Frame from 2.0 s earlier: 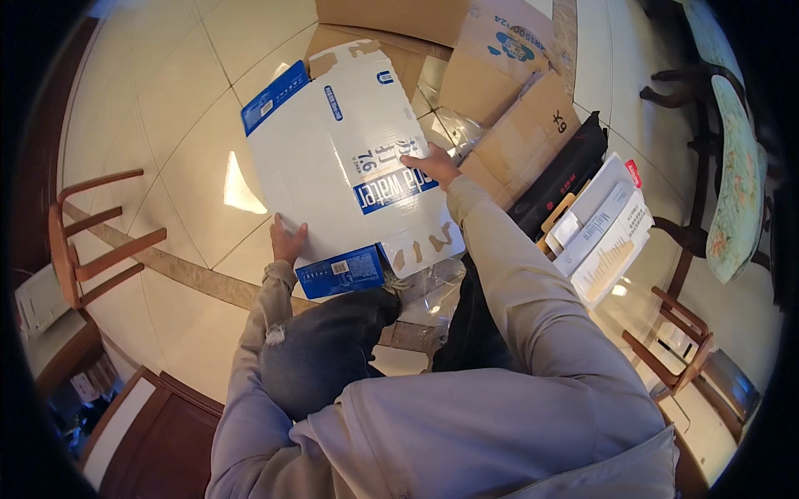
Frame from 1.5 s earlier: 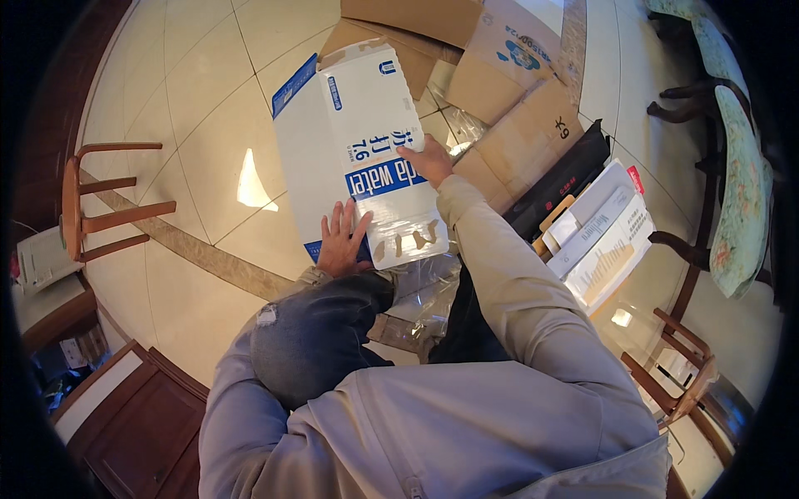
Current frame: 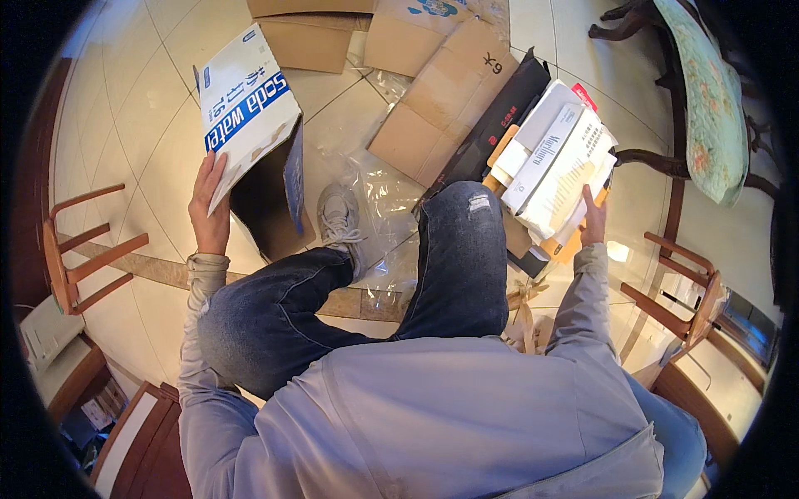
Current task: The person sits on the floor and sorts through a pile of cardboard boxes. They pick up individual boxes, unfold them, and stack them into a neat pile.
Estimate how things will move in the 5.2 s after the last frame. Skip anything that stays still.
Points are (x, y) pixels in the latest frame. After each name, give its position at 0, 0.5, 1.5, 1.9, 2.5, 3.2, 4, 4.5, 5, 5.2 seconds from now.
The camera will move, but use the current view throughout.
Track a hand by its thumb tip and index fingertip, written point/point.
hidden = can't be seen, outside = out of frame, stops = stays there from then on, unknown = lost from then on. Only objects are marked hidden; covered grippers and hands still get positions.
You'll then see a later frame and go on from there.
white and blue soda water box: (253, 135) (264, 129) (265, 125) (265, 129) (269, 130) (274, 123) (308, 120) (317, 118) stops
flattened white Marlboro cartons: (557, 162) (555, 164) (559, 159) (559, 159) (559, 159) (559, 159) (559, 159) (548, 161) (541, 151) (541, 152)
clear plastic wrap: (385, 218) (385, 218) (381, 241) (392, 246) (399, 235) stops
left hand: (224, 180)/(222, 154) (254, 183)/(250, 156) (250, 150)/(251, 126) (250, 150)/(253, 124) (264, 128)/(266, 111) (328, 132)/(327, 118) (271, 186)/(278, 161) (291, 192)/(296, 179) (295, 199)/(303, 174) (296, 205)/(305, 176)
right hand: (584, 187)/(600, 195) (558, 183)/(577, 183) (365, 205)/(347, 189) (384, 245)/(374, 233) (317, 192)/(336, 162) (311, 192)/(312, 183) (487, 122)/(498, 107) (552, 171)/(591, 182) (543, 164)/(589, 171) (542, 163)/(587, 173)

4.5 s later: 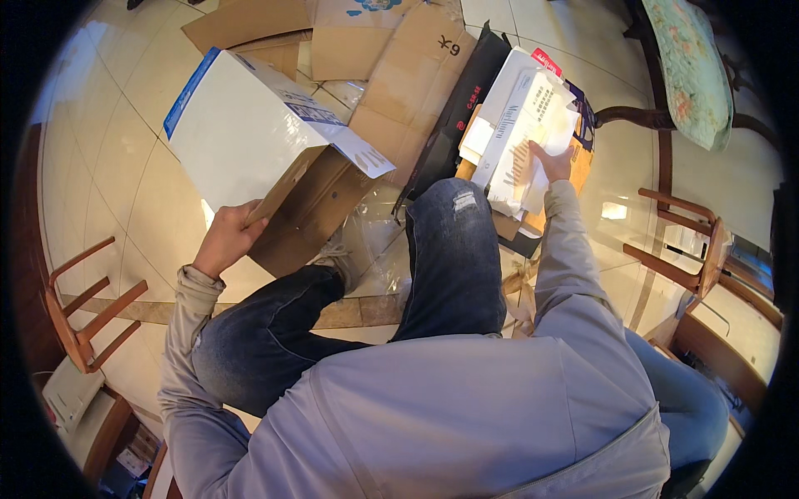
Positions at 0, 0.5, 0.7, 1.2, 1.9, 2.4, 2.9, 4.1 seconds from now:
white and blue soda water box: (268, 147) (270, 146) (269, 146) (264, 125) stops
flattened brown cardboard box: (409, 90) (409, 90) (409, 90) (409, 90) (413, 92) (416, 93) (362, 95) (435, 122)
long black flattened box with red logo: (457, 115) (457, 115) (457, 115) (457, 115) (457, 115) (458, 110) (410, 93) hidden
flattened white Marlboro cartons: (524, 135) (514, 126) (514, 127) (515, 125) (505, 125) (483, 124) (453, 125) (503, 114)
left hand: (264, 222)/(266, 207) (268, 227)/(272, 201) (271, 233)/(274, 203) (325, 158)/(318, 123) (382, 123)/(352, 103) (388, 126)/(383, 126) (336, 142)/(329, 136) (465, 172)/(460, 133)
right hand: (529, 144)/(572, 148) (518, 139)/(568, 138) (518, 138)/(566, 139) (525, 135)/(548, 106) (485, 153)/(509, 128) unknown

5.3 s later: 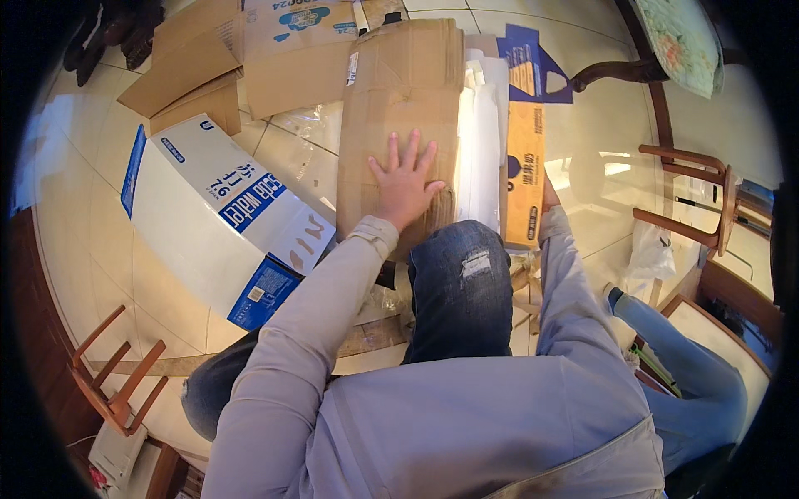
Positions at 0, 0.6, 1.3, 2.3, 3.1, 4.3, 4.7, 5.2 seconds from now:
flattened brown cardboard box: (399, 135) (396, 129) (355, 136) (322, 133) (325, 143) (336, 132) (330, 135) (330, 130)
long black flattened box with red logo: hidden (378, 273) (370, 197) (352, 149) (343, 192) (352, 265) stops
flattened white Marlboro cartons: (481, 143) (481, 143) (481, 143) (412, 144) (383, 144) (369, 139) stops
yellow and purple carton: (527, 152) (524, 149) (513, 158) (520, 163) (483, 169) (399, 211) (374, 235) (343, 213)
left hand: (441, 184)/(430, 144) (439, 183)/(403, 132) (370, 164)/(350, 103) (333, 161)/(318, 120) (352, 157)/(327, 117) (360, 154)/(331, 116) stops
right hand: (537, 162)/(516, 159) (549, 147)/(550, 144) (539, 145)/(519, 142) (557, 143)/(547, 131) (528, 125)/(492, 132) (466, 135)/(455, 135) (464, 134)/(457, 133) (466, 129)/(454, 127)

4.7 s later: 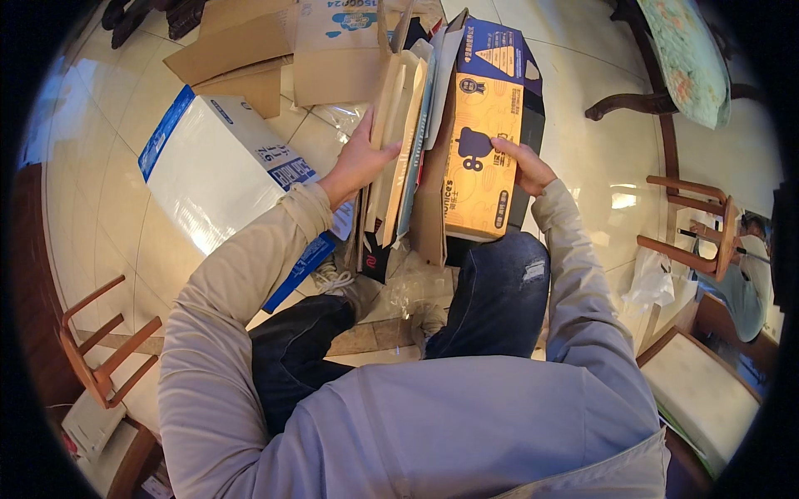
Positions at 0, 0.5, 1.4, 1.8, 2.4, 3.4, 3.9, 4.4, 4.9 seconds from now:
flattened brown cardboard box: (375, 125) (373, 121) (377, 126) (373, 121) (375, 126) (405, 138) (373, 132) (404, 138) (431, 139)
flattened white Marlboro cartons: (404, 137) (401, 134) (399, 136) (397, 136) (401, 135) (448, 143) (411, 142) (447, 145) (502, 144)
yellow and purple carton: (483, 140) (483, 137) (458, 131) (473, 132) (486, 134) (510, 150) (504, 150) (509, 152) (531, 143)
left hand: (401, 144)/(377, 108) (400, 147)/(371, 109) (396, 146)/(370, 111) (393, 145)/(369, 110) (396, 143)/(373, 104) (441, 152)/(399, 117) (395, 139)/(375, 106) (437, 148)/(398, 112) (486, 168)/(445, 130)
right hand: (493, 140)/(485, 141) (495, 137)/(483, 136) (490, 131)/(479, 135) (487, 136)/(477, 134) (506, 133)/(499, 129) (470, 170)/(494, 127) (470, 166)/(491, 124) (474, 163)/(484, 133) (506, 139)/(502, 135)

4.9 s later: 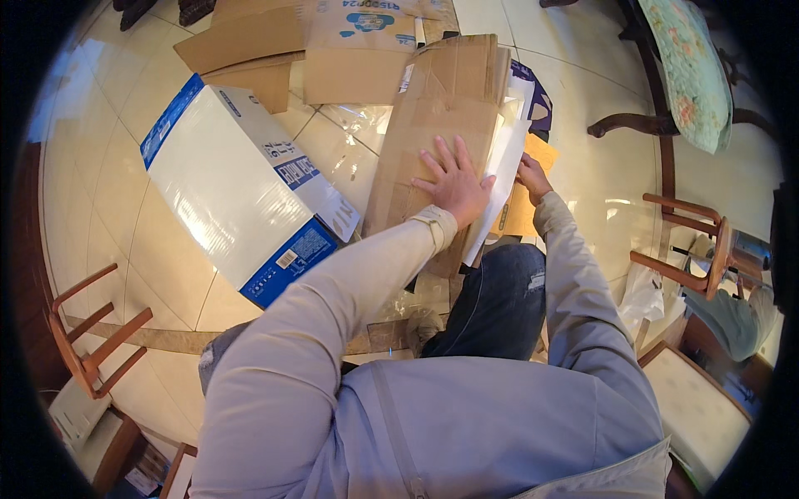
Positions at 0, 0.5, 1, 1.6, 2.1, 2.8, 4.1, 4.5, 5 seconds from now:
white and blue soda water box: (243, 185) (243, 185) (243, 185) (240, 175) (271, 142) (293, 140) (289, 141) (287, 134) (274, 134)
flattened white Marlboro cartons: (506, 156) (520, 118) stops
left hand: (489, 179)/(452, 139) (496, 186)/(468, 145) (329, 149)/(308, 120) (208, 196)/(219, 197) (250, 165)/(225, 178) (264, 176)/(222, 187) (241, 182)/(224, 182) (301, 164)/(271, 143) (395, 149)/(386, 106)
right hand: (509, 151)/(505, 147) (476, 156)/(512, 124) (469, 151)/(506, 125) (468, 154)/(502, 127) (472, 157)/(503, 124) stops

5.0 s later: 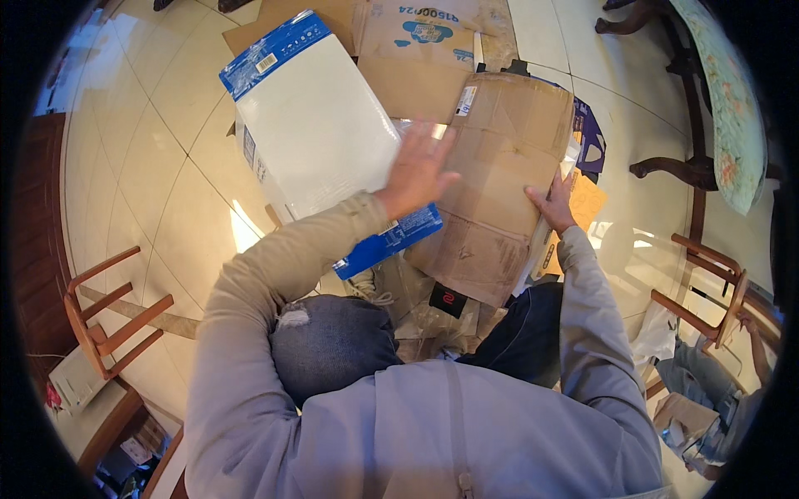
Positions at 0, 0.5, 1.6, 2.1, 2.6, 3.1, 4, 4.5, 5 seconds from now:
flattened brown cardboard box: (497, 185) (498, 180) (497, 181) (497, 184) (492, 182) (465, 173) (450, 187) stops
flattened white Marlboro cartons: (571, 156) (564, 166) (552, 204) (553, 202) (543, 192) (492, 164) (477, 113) (475, 114) (493, 105)
yellow and purple carton: (586, 200) (586, 200) (570, 207) (572, 211) (575, 193) (565, 179) (516, 177) (521, 173) (503, 150)
wide black cardboard box: hidden hidden hidden (544, 281) (536, 285) (533, 280) (569, 209) (578, 211) (540, 195)
left hand: (453, 177)/(449, 132) (537, 234)/(530, 173) (533, 232)/(529, 169) (529, 231)/(524, 164) (541, 200)/(509, 145) (515, 134)/(472, 117) (506, 173)/(466, 138) (506, 176)/(453, 139) (489, 148)/(483, 145)
right hand: (525, 192)/(555, 161) (539, 193)/(567, 170) (565, 234)/(552, 232) (573, 249)/(561, 243) (585, 243)/(573, 236) (596, 218)/(586, 217) (563, 242)/(594, 200) (580, 214)/(613, 179) (503, 205)/(573, 152)

